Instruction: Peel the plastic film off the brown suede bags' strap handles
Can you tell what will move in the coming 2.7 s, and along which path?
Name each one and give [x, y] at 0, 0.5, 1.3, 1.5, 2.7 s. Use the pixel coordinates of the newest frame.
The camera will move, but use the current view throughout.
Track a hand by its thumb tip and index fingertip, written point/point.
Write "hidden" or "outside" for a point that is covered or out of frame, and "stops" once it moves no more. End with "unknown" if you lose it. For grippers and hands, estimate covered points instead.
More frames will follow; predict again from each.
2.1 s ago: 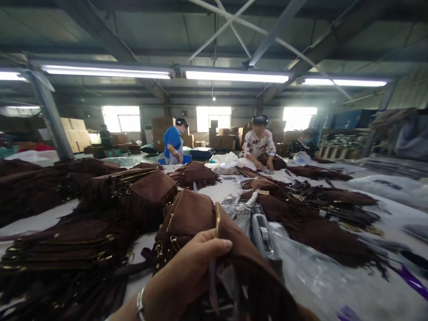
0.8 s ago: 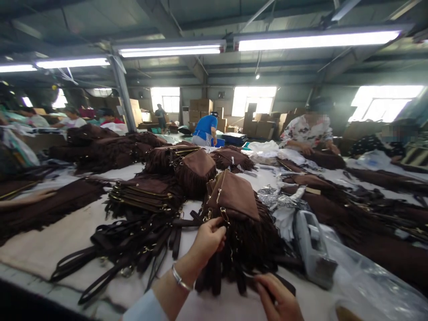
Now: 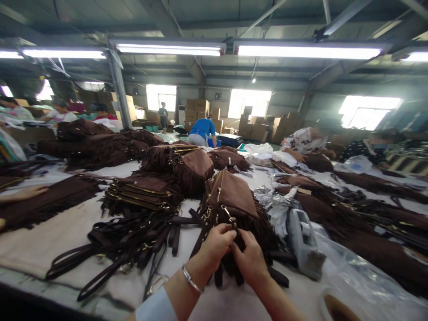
brown suede fringed bag: [233, 196] [237, 197] [236, 201] [239, 195] [243, 194]
left hand: [238, 233]/[239, 229] [221, 200]/[224, 194] [224, 204]/[228, 206] [227, 212]/[231, 213] [247, 233]/[250, 240]
right hand: [233, 240]/[233, 229] [253, 255]/[246, 257] [228, 185]/[230, 184] [229, 176]/[230, 175] [241, 281]/[242, 295]

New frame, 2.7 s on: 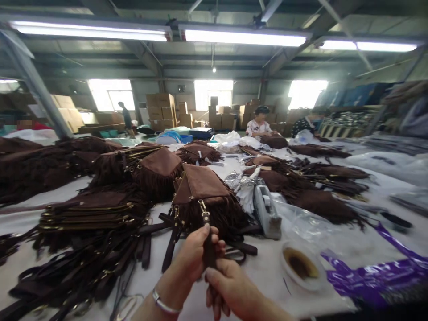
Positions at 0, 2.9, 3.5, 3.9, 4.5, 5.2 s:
clear plastic strap sleeve: hidden hidden [231, 238] [241, 242] [215, 252] [221, 274]
left hand: [210, 224]/[214, 230] [206, 228]/[206, 238] [220, 236]/[220, 243] [221, 239]/[222, 240] [218, 238]/[213, 245] [203, 229]/[204, 227]

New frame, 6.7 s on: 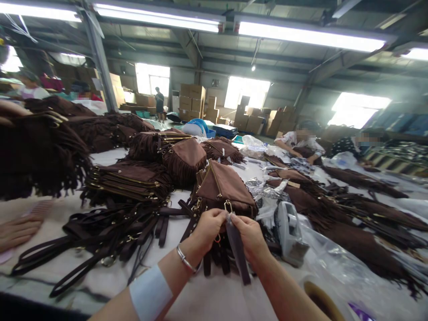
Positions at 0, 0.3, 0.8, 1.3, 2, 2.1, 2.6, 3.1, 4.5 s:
clear plastic strap sleeve: [237, 249] [235, 247] [220, 241] [218, 242] [210, 244] [209, 244] [219, 231] [207, 253] [222, 213]
left hand: [232, 212]/[231, 217] [226, 214]/[228, 219] [223, 202]/[223, 207] [231, 223]/[228, 229] [221, 216]/[223, 223] [222, 216]/[223, 223] [221, 220]/[223, 229] [217, 214]/[215, 222] [224, 215]/[223, 226]
right hand: [232, 215]/[229, 221] [229, 213]/[228, 220] [226, 201]/[229, 210] [224, 198]/[228, 203] [228, 217]/[221, 211] [224, 217]/[220, 215] [219, 216]/[219, 222] [218, 216]/[219, 219] [301, 251]/[301, 260]

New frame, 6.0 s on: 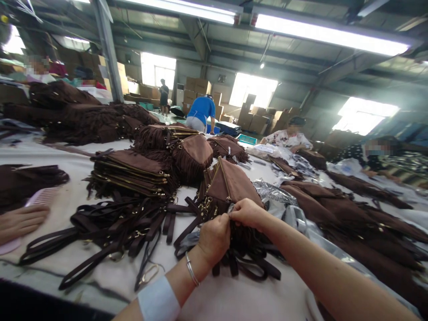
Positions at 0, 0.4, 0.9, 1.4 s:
clear plastic strap sleeve: [230, 214] [233, 219] [223, 260] [243, 258]
left hand: [227, 222]/[229, 226] [233, 220]/[233, 225] [232, 229]/[233, 232] [242, 243]/[241, 254]
right hand: [231, 217]/[235, 223] [237, 225]/[236, 227] [233, 227]/[231, 227] [240, 234]/[240, 242]

